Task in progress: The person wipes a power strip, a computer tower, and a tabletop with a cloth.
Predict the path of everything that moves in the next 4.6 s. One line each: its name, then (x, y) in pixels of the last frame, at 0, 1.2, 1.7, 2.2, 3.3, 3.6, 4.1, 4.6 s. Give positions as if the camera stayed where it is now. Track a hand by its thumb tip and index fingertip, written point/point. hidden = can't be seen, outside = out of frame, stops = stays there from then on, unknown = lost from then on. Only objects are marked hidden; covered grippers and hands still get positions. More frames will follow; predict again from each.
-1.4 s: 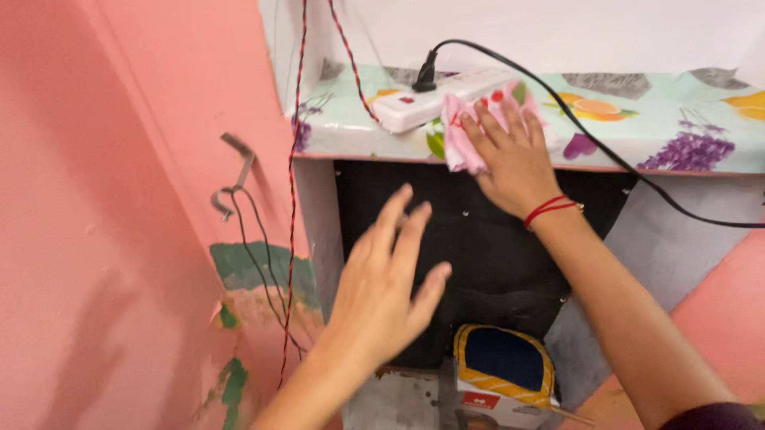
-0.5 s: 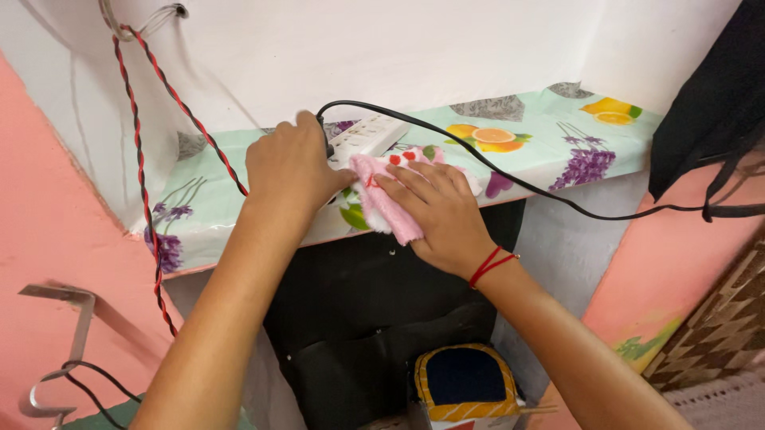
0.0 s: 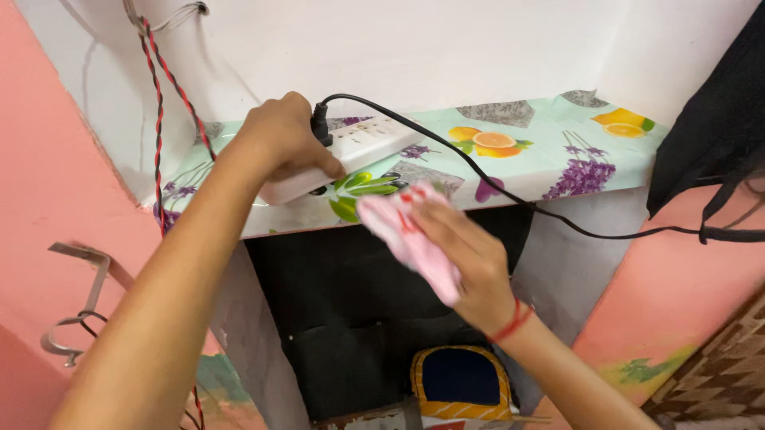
white power strip: (342, 155) (283, 367) (290, 342) stops
pink patterned cloth: (406, 236) (242, 199) (234, 204) (197, 172) (470, 135) (488, 138) (483, 141) (320, 135)
left hand: (336, 182)/(300, 147) (255, 344)/(260, 310) (135, 245)/(146, 227) (145, 243)/(157, 229) (160, 213)/(161, 213) (160, 213)/(161, 210) (160, 214)/(165, 214) (153, 213)/(169, 207)
right hand: (433, 243)/(417, 215) (255, 225)/(235, 189) (237, 201)/(222, 189) (184, 169)/(206, 175) (486, 139)/(473, 125) (491, 137)/(501, 126) (473, 156)/(490, 144) (336, 152)/(324, 123)

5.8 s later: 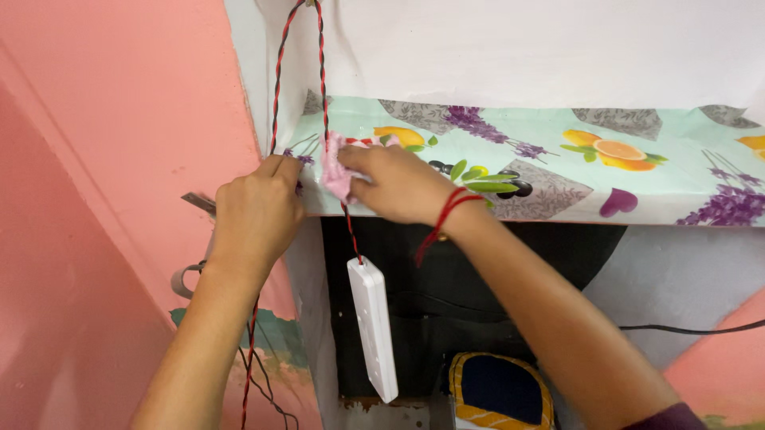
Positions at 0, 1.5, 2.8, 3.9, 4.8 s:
pink patterned cloth: (342, 165) (437, 153) (483, 138) (438, 129) (731, 115)
left hand: (282, 192)/(288, 178) (444, 92)/(413, 110) (463, 141)/(423, 127) (464, 149)/(431, 128) (472, 151)/(432, 129)
right hand: (361, 188)/(352, 176) (443, 169)/(436, 157) (505, 152)/(483, 137) (456, 142)/(427, 119) (731, 126)/(727, 125)

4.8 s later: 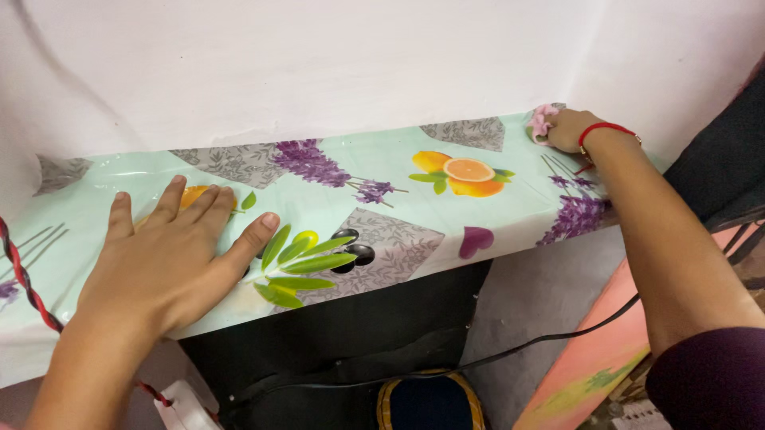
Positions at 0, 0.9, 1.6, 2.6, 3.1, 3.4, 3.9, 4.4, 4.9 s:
pink patterned cloth: (544, 121) (489, 135) (317, 215) (348, 193) (528, 154) (467, 165) (296, 195) (531, 169) (558, 157)
left hand: (265, 228)/(226, 192) (261, 216)/(223, 187) (263, 214)/(227, 183) (246, 206)/(235, 182) (248, 208)/(233, 183) (248, 213)/(235, 186) (248, 204)/(227, 215) (242, 207)/(221, 214) (260, 231)/(210, 207)
right hand: (545, 131)/(543, 130) (491, 146)/(493, 151) (338, 236)/(325, 223) (371, 196)/(354, 192) (521, 161)/(534, 155) (559, 156)/(581, 151) (333, 214)/(322, 214) (540, 184)/(542, 182) (554, 157)/(575, 143)

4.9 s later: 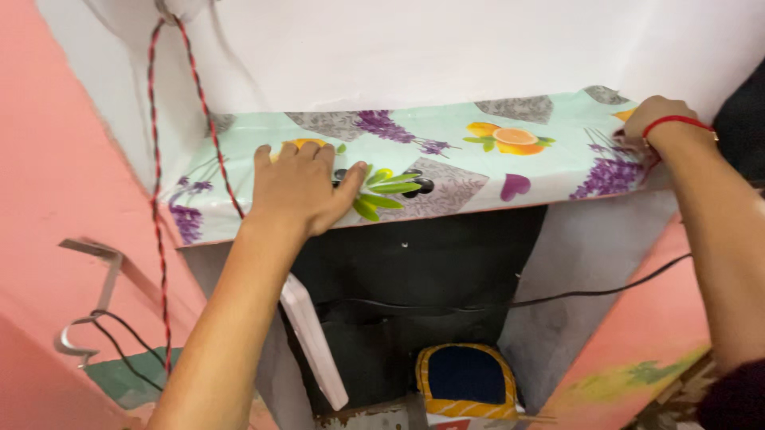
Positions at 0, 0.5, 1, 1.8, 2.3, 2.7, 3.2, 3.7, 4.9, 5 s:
pink patterned cloth: (622, 137) (261, 175) (196, 168) (392, 133) (472, 119) (321, 128) (398, 134) (449, 110) (616, 140) (613, 138)
left hand: (363, 166)/(326, 152) (153, 228)/(166, 201) (160, 236)/(174, 217) (206, 157)/(211, 151) (197, 168)/(201, 159) (200, 175)/(203, 169) (193, 172)/(196, 166) (204, 181)/(207, 178) (182, 178)/(195, 169) (186, 166)/(198, 160)
right hand: (617, 136)/(640, 124) (292, 168)/(250, 154) (233, 173)/(191, 176) (248, 155)/(243, 150) (500, 129)/(477, 120) (335, 121)/(316, 119) (410, 142)/(407, 142) (472, 117)/(459, 114) (608, 138)/(650, 127) (608, 134)/(639, 117)

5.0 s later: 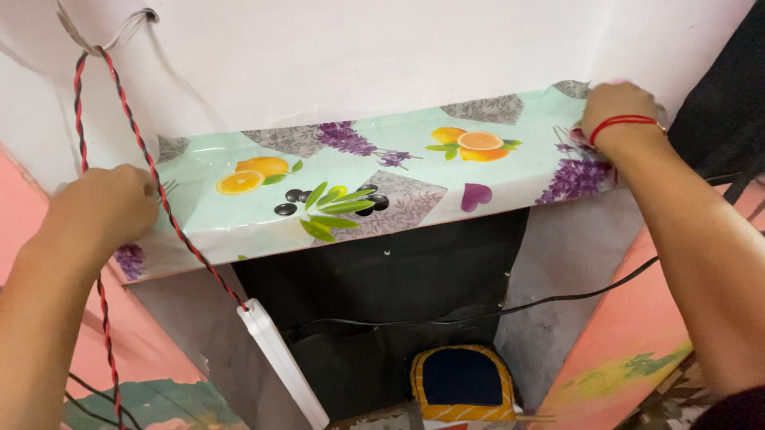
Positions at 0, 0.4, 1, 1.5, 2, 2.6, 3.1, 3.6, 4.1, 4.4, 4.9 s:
white power strip: (282, 364) (282, 364) (282, 364) (282, 364) (282, 364) (282, 364) (282, 364) (283, 359) (302, 383) (297, 340) (283, 134)
pink patterned cloth: (580, 136) (298, 150) (533, 117) (518, 89) (441, 125) (570, 99) (481, 168) outside outside (435, 426) (422, 195)
left hand: (131, 200)/(147, 191) (263, 160)/(268, 153) (272, 168)/(273, 169) (278, 167)/(282, 171) (275, 167)/(279, 171) (273, 175)/(277, 177) (266, 203)/(265, 162) (321, 372)/(268, 355) (372, 421)/(339, 363) (397, 391)/(366, 314) (294, 248)/(223, 186)
right hand: (574, 134)/(604, 114) (313, 171)/(293, 153) (540, 127)/(547, 126) (523, 103)/(528, 101) (447, 127)/(451, 138) (570, 110)/(574, 110) (526, 182)/(485, 146) outside/(469, 400) outside/(450, 417) (414, 408)/(408, 287) (393, 176)/(360, 111)

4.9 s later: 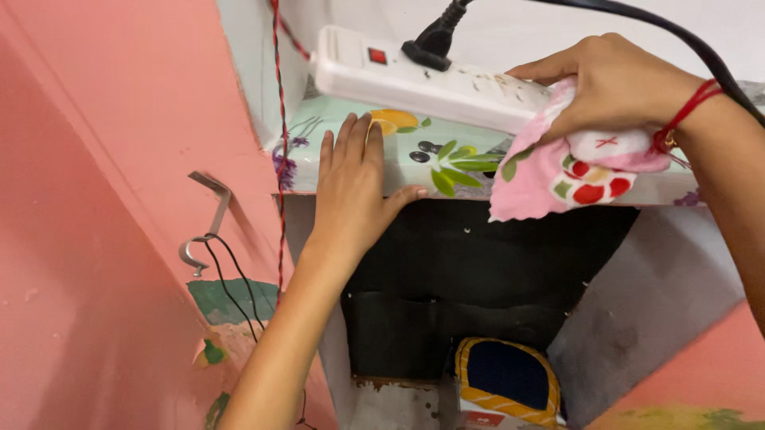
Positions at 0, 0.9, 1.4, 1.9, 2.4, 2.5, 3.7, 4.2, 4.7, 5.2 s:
white power strip: (436, 86) (450, 102) (451, 95) (432, 106) (470, 104) (470, 102) (474, 93) (466, 100) stops
pink patterned cloth: (562, 167) (546, 122) (527, 120) (521, 130) (540, 376) (552, 367) (477, 145) (455, 143) (454, 158) (586, 160)
left hand: (427, 193)/(382, 123) (387, 184)/(364, 141) (386, 184)/(365, 140) (387, 184)/(366, 144) (404, 119)/(403, 110) (399, 108)/(401, 102) (415, 93)/(394, 98) (324, 174)/(312, 153) (318, 180)/(306, 158) (410, 121)/(400, 119)
right hand: (538, 142)/(515, 73) (514, 121)/(512, 84) (489, 103)/(527, 103) (468, 89)/(459, 116) (521, 317)/(525, 334) (550, 305)/(548, 329) (474, 144)/(464, 129) (462, 117)/(456, 106) (454, 141)/(443, 131) (587, 144)/(579, 140)

